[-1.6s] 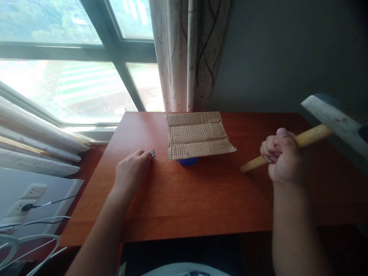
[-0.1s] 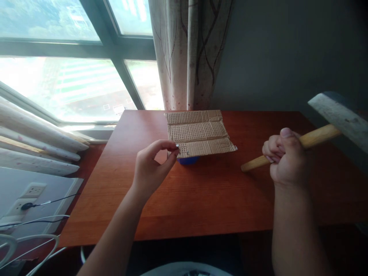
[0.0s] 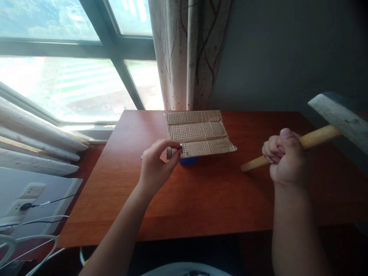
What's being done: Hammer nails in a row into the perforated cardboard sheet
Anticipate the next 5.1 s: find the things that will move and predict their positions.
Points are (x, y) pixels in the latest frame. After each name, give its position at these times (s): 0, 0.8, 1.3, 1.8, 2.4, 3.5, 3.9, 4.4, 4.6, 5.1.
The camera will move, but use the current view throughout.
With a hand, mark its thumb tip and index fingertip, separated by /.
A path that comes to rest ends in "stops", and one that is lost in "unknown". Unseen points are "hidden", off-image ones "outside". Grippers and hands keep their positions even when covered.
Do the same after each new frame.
wooden-handled hammer: (313, 139) (312, 139) (311, 140) (311, 139) (223, 141) (208, 139) (208, 141) (208, 144) (208, 143) (214, 141)
small steel nail: (181, 147) (183, 147) (183, 147) (185, 148) (185, 149) (187, 150) stops
left hand: (178, 151)/(179, 149) (181, 151)/(181, 148) (182, 152)/(182, 149) (184, 152)/(185, 151) (183, 153)/(185, 152) (184, 153)/(186, 153) (184, 153)/(186, 153) (183, 155)/(186, 152) (176, 154)/(183, 151) (179, 154)/(184, 153)
right hand: (280, 131)/(287, 155) (279, 132)/(287, 156) (279, 132)/(287, 156) (279, 130)/(285, 155) (218, 150)/(230, 159) (205, 146)/(216, 154) (207, 147)/(216, 154) stops

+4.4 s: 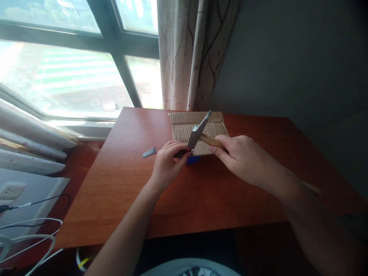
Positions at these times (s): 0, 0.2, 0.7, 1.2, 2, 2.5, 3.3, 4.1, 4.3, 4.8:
wooden-handled hammer: (214, 143) (214, 142) (220, 140) (210, 145) (220, 143) (287, 128) (288, 134) (289, 135) stops
left hand: (188, 153)/(191, 151) (181, 152)/(188, 149) (184, 152)/(189, 151) (183, 152)/(188, 151) (184, 152)/(189, 152) (183, 151)/(188, 150) (149, 150)/(151, 147) (152, 156)/(150, 158) (153, 158)/(151, 162) (154, 155)/(154, 152)
right hand: (213, 147)/(220, 154) (213, 147)/(220, 155) (215, 146)/(223, 154) (211, 149)/(218, 157) (215, 147)/(220, 154) (265, 118)/(264, 136) (266, 127)/(267, 146) (265, 126)/(267, 147) stops

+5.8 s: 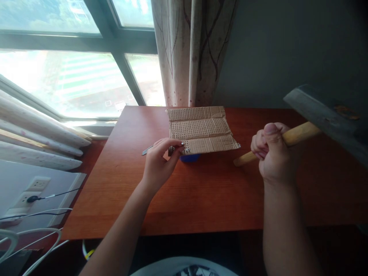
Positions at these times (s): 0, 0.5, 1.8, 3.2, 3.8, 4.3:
wooden-handled hammer: (298, 134) (298, 135) hidden (209, 140) (214, 136) (214, 137)

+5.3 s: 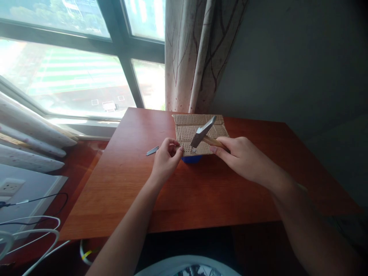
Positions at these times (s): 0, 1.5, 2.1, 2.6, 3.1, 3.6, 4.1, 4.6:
wooden-handled hammer: (216, 143) (211, 145) (261, 130) (279, 134) (278, 128) (273, 128) (270, 128) (284, 130)
left hand: (183, 148)/(178, 147) (184, 150)/(188, 148) (185, 149)/(188, 149) (184, 148)/(180, 136) (158, 146)/(158, 138) (155, 152)/(153, 154) stops
right hand: (212, 147)/(225, 157) (207, 149)/(216, 159) (240, 127)/(241, 137) (259, 124)/(256, 134) (260, 122)/(257, 135) (256, 122)/(253, 136) (254, 122)/(251, 136) (267, 122)/(263, 137)

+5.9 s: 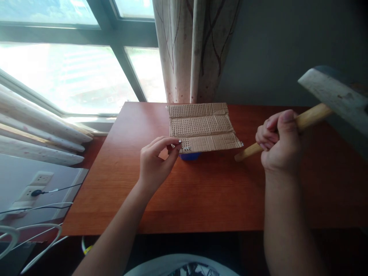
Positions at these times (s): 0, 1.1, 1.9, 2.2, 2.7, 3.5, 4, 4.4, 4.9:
wooden-handled hammer: (309, 117) (312, 118) (310, 119) (311, 119) (301, 121) (218, 134) (208, 138) (210, 134) (207, 135)
right hand: (286, 110)/(273, 131) (288, 110)/(273, 131) (285, 111)/(272, 132) (285, 110)/(273, 132) (275, 113)/(266, 134) (207, 142)/(227, 153) (201, 144)/(215, 153) stops

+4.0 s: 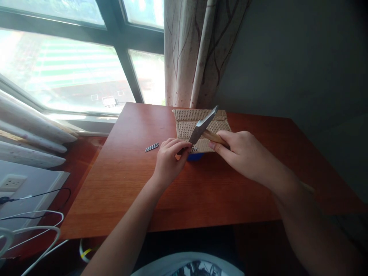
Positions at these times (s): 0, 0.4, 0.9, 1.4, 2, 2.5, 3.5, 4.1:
wooden-handled hammer: (218, 139) (221, 135) (218, 137) (215, 140) (214, 140) (214, 142) hidden (300, 134)
left hand: (189, 149)/(192, 149) (189, 149)/(192, 149) (189, 149)/(192, 148) (186, 147)/(189, 147) (186, 147)/(189, 148) (186, 148)/(189, 149) (185, 147)/(189, 146) (162, 140)/(163, 133)

